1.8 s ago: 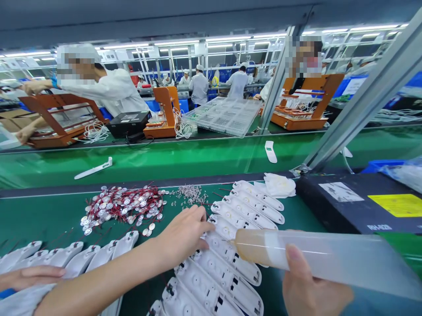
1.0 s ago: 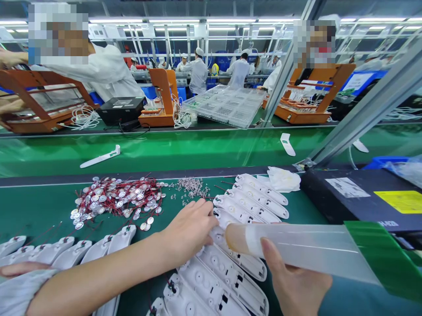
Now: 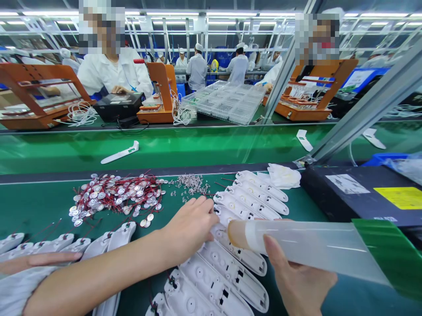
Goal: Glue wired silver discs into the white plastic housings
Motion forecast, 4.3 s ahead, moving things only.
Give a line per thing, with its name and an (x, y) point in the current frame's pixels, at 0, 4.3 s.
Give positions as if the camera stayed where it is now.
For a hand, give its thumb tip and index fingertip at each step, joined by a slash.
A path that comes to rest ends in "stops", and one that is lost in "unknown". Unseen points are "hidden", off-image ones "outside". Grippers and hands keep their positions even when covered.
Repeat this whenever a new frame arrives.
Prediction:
large translucent glue syringe: (318, 246) (328, 292)
left hand: (211, 236)/(217, 225) (204, 259)/(206, 246)
right hand: (262, 232)/(276, 224) (272, 266)/(281, 258)

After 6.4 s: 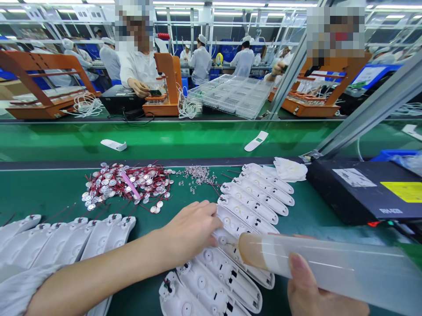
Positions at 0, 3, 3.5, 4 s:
left hand: (214, 243)/(221, 228) (203, 262)/(212, 244) stops

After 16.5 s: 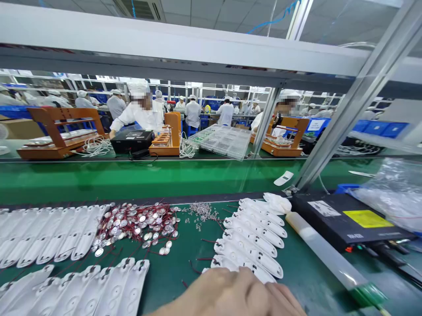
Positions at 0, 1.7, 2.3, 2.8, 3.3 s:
wired silver disc: hidden hidden (207, 231) (238, 266) (235, 276)
left hand: (251, 298)/(251, 305) (159, 198)/(167, 198) (173, 245)/(174, 241) (163, 234)/(164, 241) (165, 224)/(168, 226)

